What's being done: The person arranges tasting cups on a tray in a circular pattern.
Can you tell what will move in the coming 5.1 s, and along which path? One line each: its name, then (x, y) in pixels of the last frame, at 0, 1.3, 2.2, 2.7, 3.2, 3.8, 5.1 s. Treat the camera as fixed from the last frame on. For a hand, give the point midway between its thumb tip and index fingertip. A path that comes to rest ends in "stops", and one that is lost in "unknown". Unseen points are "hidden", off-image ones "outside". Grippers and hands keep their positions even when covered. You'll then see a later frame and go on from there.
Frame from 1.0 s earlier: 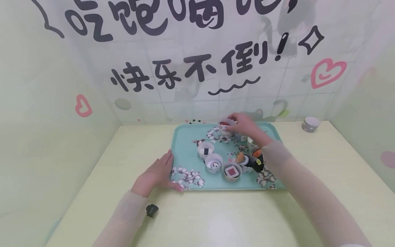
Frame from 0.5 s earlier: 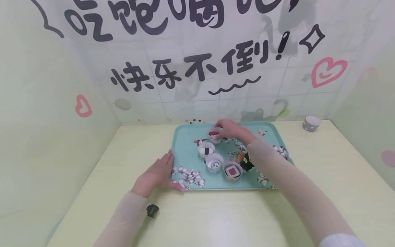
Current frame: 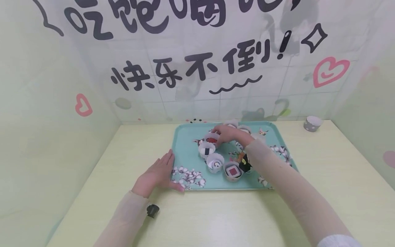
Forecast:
gray polka-dot tasting cup: (313, 123) (313, 123) (313, 123) (313, 123) (309, 124) (305, 123) (239, 115)
right hand: (207, 139) (236, 113) (293, 103) (310, 110) (312, 117) (304, 120) (233, 112)

